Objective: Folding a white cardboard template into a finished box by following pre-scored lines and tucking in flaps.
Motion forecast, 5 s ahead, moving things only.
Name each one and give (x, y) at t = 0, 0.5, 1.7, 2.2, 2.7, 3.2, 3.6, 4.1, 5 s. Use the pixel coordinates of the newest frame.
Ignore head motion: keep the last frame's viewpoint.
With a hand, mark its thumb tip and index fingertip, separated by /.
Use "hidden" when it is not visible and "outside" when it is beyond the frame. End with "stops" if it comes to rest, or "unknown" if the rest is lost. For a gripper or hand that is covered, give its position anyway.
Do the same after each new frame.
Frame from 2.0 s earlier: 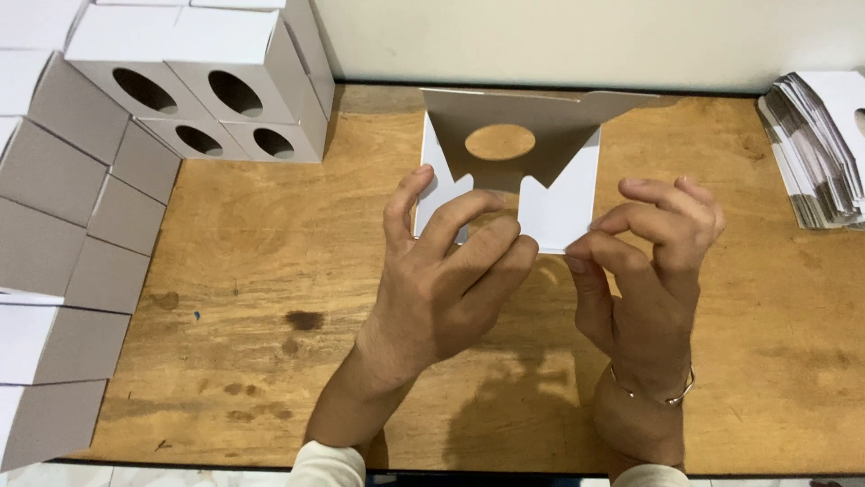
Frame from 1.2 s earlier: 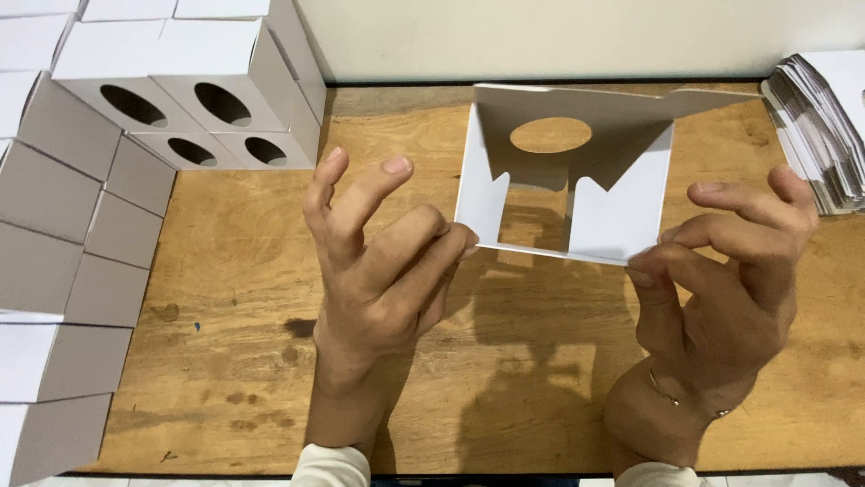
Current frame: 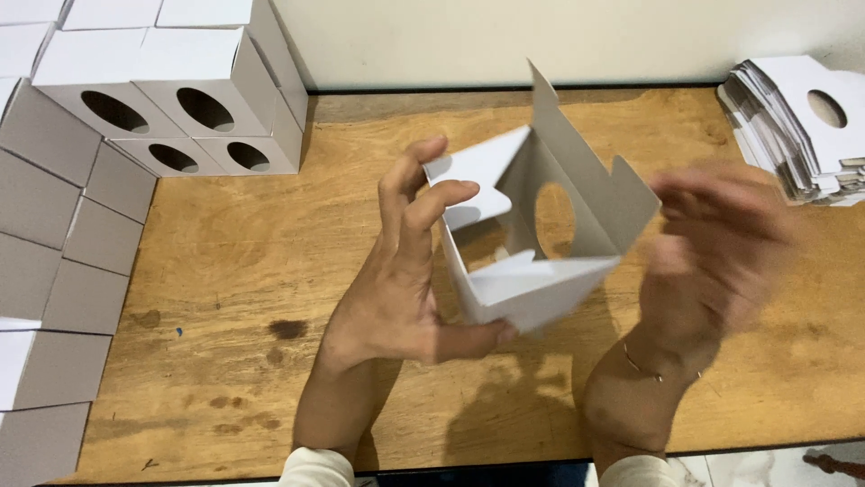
white cardboard box with oval window: (534, 223) (529, 291) (508, 165) (525, 165) (532, 164) (533, 190) (522, 190) (536, 186) (540, 190)
left hand: (511, 336)/(472, 193) (469, 398)/(469, 225) (470, 220)/(483, 193) (465, 204)/(484, 213) (453, 215)/(468, 225) (479, 229)/(493, 228) (486, 232)/(492, 237) (482, 237)/(492, 243) (477, 249)/(498, 256)
right hand: (658, 245)/(709, 187) (558, 260)/(558, 242) (541, 220)/(578, 172) (547, 231)/(563, 208) (541, 232)/(560, 201) (526, 227)/(533, 251) (520, 233)/(517, 248) (530, 237)/(525, 260) (534, 246)/(527, 270)

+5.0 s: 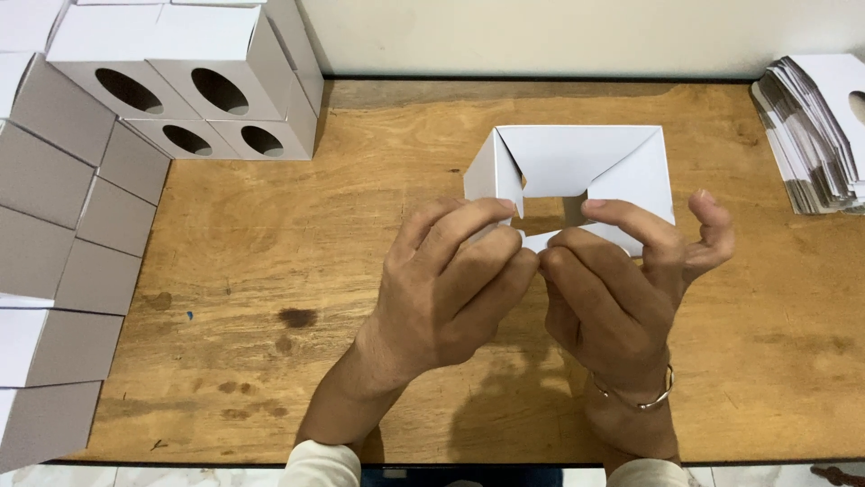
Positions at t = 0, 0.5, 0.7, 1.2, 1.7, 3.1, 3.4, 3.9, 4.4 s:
white cardboard box with oval window: (570, 189) (560, 189) (565, 190) (542, 189) (547, 187) (486, 175) (479, 174) (495, 180) (497, 178)
left hand: (501, 250)/(522, 258) (496, 241)/(515, 256) (509, 245)/(527, 254) (492, 239)/(512, 260) (508, 236)/(527, 249) (511, 231)/(523, 239) (505, 224)/(520, 235) (499, 227)/(515, 244) (474, 222)/(492, 249)
right hand: (560, 249)/(549, 273) (548, 254)/(548, 260) (559, 250)/(550, 267) (554, 257)/(553, 263) (557, 254)/(555, 256) (551, 249)/(549, 246) (555, 237)/(551, 242) (564, 254)/(558, 263) (580, 251)/(573, 260)

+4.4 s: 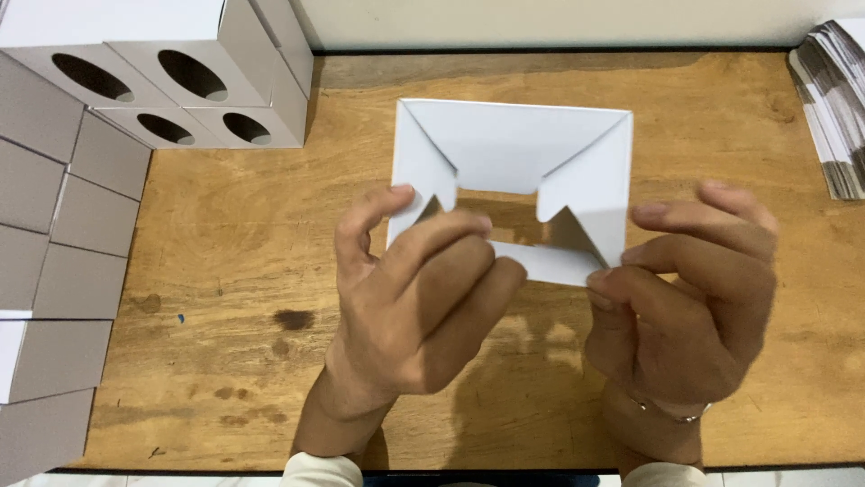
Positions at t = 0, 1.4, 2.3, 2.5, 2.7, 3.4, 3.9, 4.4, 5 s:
white cardboard box with oval window: (511, 189) (613, 197) (534, 178) (468, 200) (524, 198) (586, 217) (565, 194) (541, 145) (622, 223)
left hand: (483, 247)/(505, 275) (525, 260)/(543, 261) (440, 232)/(449, 252) (505, 240)/(515, 268) (483, 240)/(482, 252) (500, 270)/(524, 273) (458, 252)/(467, 261) (543, 247)/(496, 198) (541, 278)/(532, 184)
right hand: (613, 281)/(602, 286) (584, 255)/(575, 274) (645, 244)/(643, 254) (581, 245)/(569, 265) (636, 264)/(640, 271) (567, 277)/(577, 284) (681, 273)/(676, 276) (551, 275)/(565, 277) (692, 287)/(752, 139)

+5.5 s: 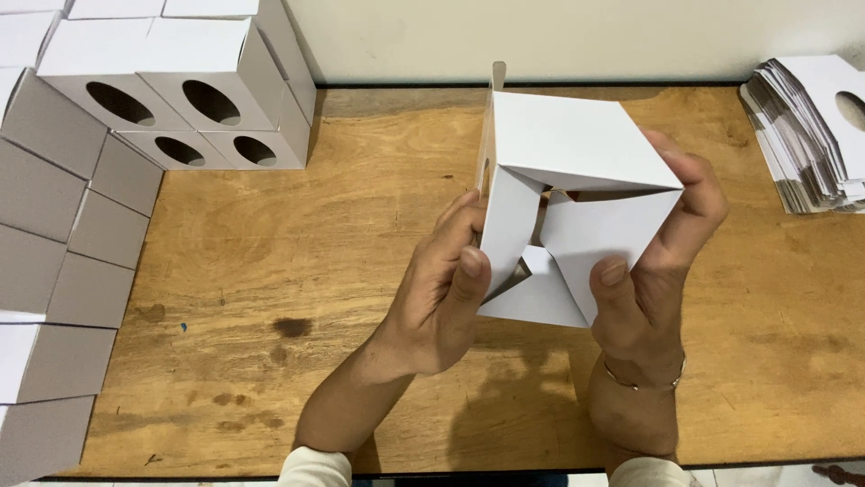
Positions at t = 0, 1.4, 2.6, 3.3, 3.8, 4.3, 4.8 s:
white cardboard box with oval window: (570, 214) (558, 180) (485, 234) stops
left hand: (475, 258)/(515, 258) (520, 285)/(523, 222) (453, 288)/(462, 267) (452, 281)/(454, 277) (449, 280)/(437, 294) (452, 282)/(452, 286) (452, 283)/(446, 295)
right hand: (606, 259)/(667, 155) (750, 264)/(709, 129) (500, 289)/(501, 264) (502, 290)/(501, 286) (491, 284)/(495, 276) (469, 283)/(471, 284) (469, 286)/(474, 288)

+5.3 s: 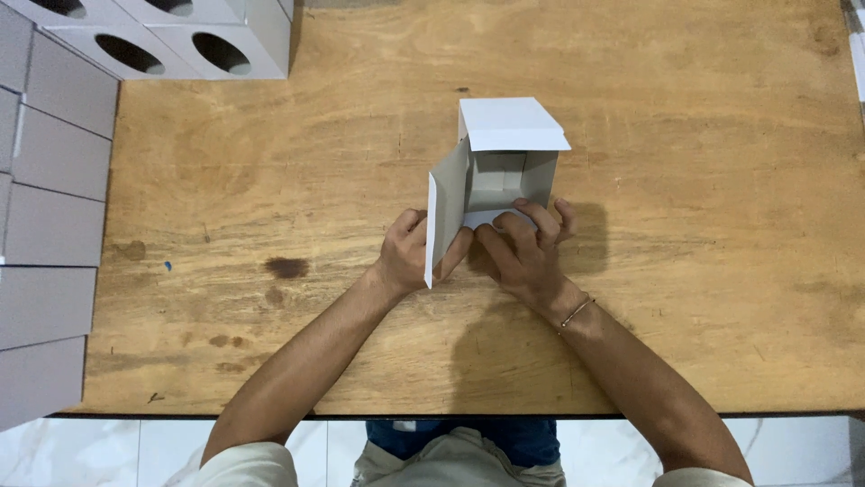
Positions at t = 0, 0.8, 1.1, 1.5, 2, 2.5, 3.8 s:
white cardboard box with oval window: (500, 169) (500, 168) (485, 163) (480, 160) (491, 151) (484, 152) (462, 163)
left hand: (464, 227)/(463, 235) (465, 224)/(454, 241) (460, 209)/(453, 226) (452, 203)/(433, 229) (486, 230)/(493, 212) (484, 216)/(492, 206) (459, 222)/(479, 224)
right hand: (478, 226)/(483, 238) (490, 222)/(490, 233) (490, 215)/(496, 225) (493, 212)/(498, 218) (503, 206)/(502, 210) (507, 209)/(508, 210) (504, 220)/(494, 226)

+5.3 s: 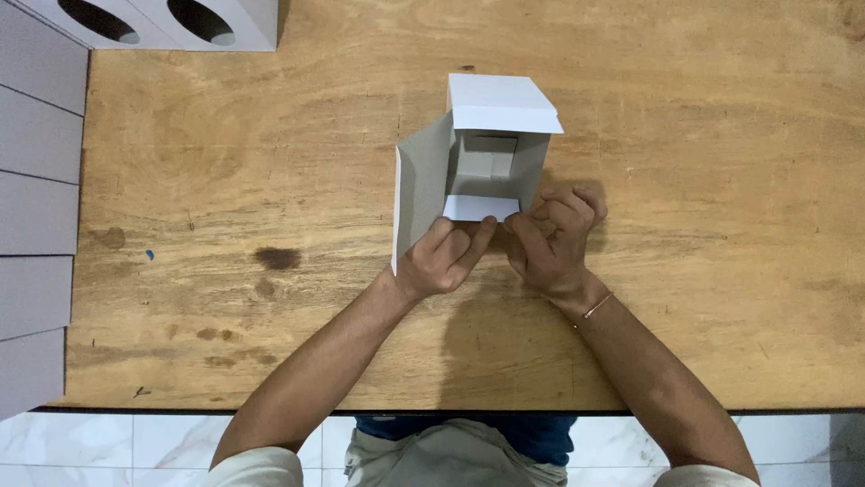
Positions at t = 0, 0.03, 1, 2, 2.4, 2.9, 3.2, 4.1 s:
white cardboard box with oval window: (487, 154) (487, 154) (507, 151) (526, 160) (507, 155) (492, 150) (496, 163) (473, 179)
left hand: (474, 225)/(491, 228) (473, 224)/(490, 227) (463, 215)/(479, 211) (474, 219)/(481, 225) (458, 210)/(471, 218) (442, 204)/(454, 214) (493, 253)/(460, 206) (489, 239)/(409, 150)
right hand: (517, 213)/(518, 226) (516, 215)/(517, 228) (526, 214)/(525, 228) (493, 218)/(505, 235) (517, 207)/(524, 232) (548, 205)/(540, 230) (517, 247)/(518, 250) (510, 241)/(527, 195)

